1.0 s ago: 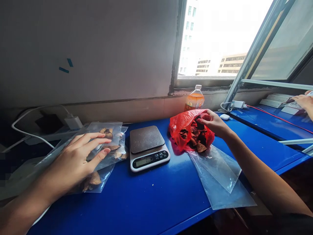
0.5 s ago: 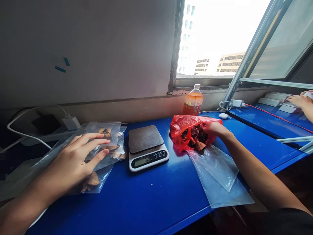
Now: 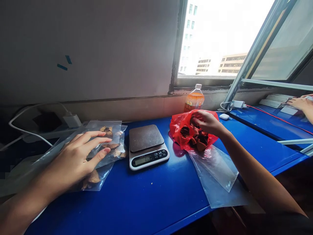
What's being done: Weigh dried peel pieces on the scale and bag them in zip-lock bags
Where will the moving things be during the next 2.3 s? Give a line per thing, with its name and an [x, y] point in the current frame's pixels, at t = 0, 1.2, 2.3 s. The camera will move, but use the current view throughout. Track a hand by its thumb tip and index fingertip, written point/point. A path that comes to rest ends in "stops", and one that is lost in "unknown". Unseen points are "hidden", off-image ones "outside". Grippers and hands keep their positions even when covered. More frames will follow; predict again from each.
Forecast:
bunch of curled dried peel: hidden [187, 124] [147, 137]
left hand: [107, 148]/[111, 142] [109, 148]/[112, 143] [114, 152]/[117, 147]
right hand: [194, 120]/[191, 120] [189, 131]/[184, 124] unknown

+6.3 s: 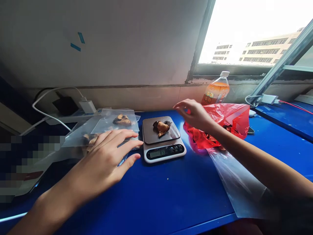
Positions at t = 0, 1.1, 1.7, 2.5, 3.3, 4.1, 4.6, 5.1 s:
clear zip-lock bag: [240, 172] [240, 172] [241, 166] [265, 155] [185, 195] [192, 222] [192, 216] [187, 206]
left hand: [136, 154]/[142, 145] [138, 153]/[144, 146] [138, 156]/[145, 146] [144, 162]/[150, 149] [162, 167]/[158, 175] [170, 192]/[160, 199] [168, 196]/[167, 197] [154, 191]/[153, 194]
right hand: [176, 109]/[175, 111] [222, 150]/[220, 149] [221, 142]/[216, 138] [243, 139]/[238, 144] [183, 154]/[182, 160] [175, 194]/[171, 194] [177, 185]/[178, 193] [180, 149]/[187, 156]

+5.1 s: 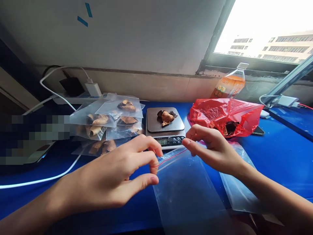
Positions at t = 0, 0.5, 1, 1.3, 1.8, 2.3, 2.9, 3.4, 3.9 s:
clear zip-lock bag: [187, 195] [176, 193] [174, 191] [174, 190] [173, 192] [156, 195] [144, 188] [157, 174] [156, 190]
bunch of curled dried peel: [166, 117] [165, 118] [169, 114] [170, 120] [168, 130] [166, 153] [165, 166] [166, 155] [168, 191]
left hand: [154, 177]/[152, 180] [147, 172]/[146, 179] [147, 162]/[146, 167] [148, 158]/[145, 161] [147, 154]/[147, 162] [151, 150]/[148, 153] [144, 136]/[148, 136] [143, 130]/[141, 124] [151, 138]/[148, 127]
right hand: [184, 139]/[191, 148] [164, 118]/[161, 117] [172, 117]/[167, 115] [172, 125]/[168, 119] [173, 136]/[169, 133] [170, 164]/[159, 153] [178, 154]/[178, 156] [180, 139]/[185, 132] [150, 143]/[150, 133]

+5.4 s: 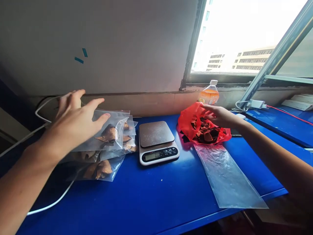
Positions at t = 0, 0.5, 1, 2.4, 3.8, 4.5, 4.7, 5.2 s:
clear zip-lock bag: [104, 133] [113, 123] [110, 124] [99, 128] stops
small dark dried peel piece: hidden hidden hidden [157, 129] [159, 129] [159, 136] [158, 134] [156, 134]
left hand: [108, 113]/[103, 100] [118, 137]/[119, 129] [111, 129]/[111, 119] [155, 131]/[155, 127] [158, 127]/[161, 128] [158, 132]/[160, 131] [156, 132]/[158, 132] [156, 130]/[158, 131]
right hand: [208, 118]/[199, 109] [210, 123]/[204, 123] unknown

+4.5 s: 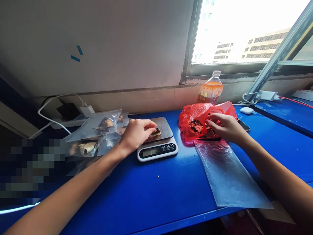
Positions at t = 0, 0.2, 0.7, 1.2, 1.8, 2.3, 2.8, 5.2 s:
small dark dried peel piece: [156, 133] [155, 131] [154, 131] [154, 130] [154, 130] [154, 130] [148, 122] [150, 133]
left hand: [155, 129]/[157, 127] [153, 128]/[156, 129] [153, 127]/[155, 128] [153, 127]/[155, 130] [152, 126]/[155, 127] [153, 126]/[156, 129] [147, 118]/[150, 119] [131, 132]/[137, 133]

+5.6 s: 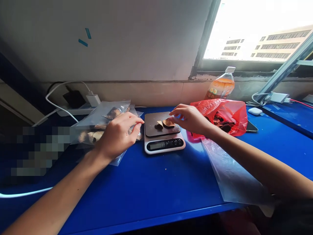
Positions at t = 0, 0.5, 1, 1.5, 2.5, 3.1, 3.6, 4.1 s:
red plastic bag of dried peel: [220, 117] [212, 120] [214, 118] [216, 117] [212, 118] stops
flat dried peel piece: hidden hidden hidden [219, 124] [161, 116] stops
left hand: [139, 122]/[143, 124] [142, 122]/[146, 124] [140, 122]/[145, 125] [141, 123]/[145, 125] [142, 125]/[145, 126] [152, 137]/[157, 137] stops
right hand: [171, 118]/[171, 120] [214, 114]/[215, 118] [210, 107]/[209, 108] [228, 126]/[224, 122] [231, 112]/[223, 115] [211, 124]/[211, 125] [220, 113]/[217, 115] [207, 118]/[204, 119]

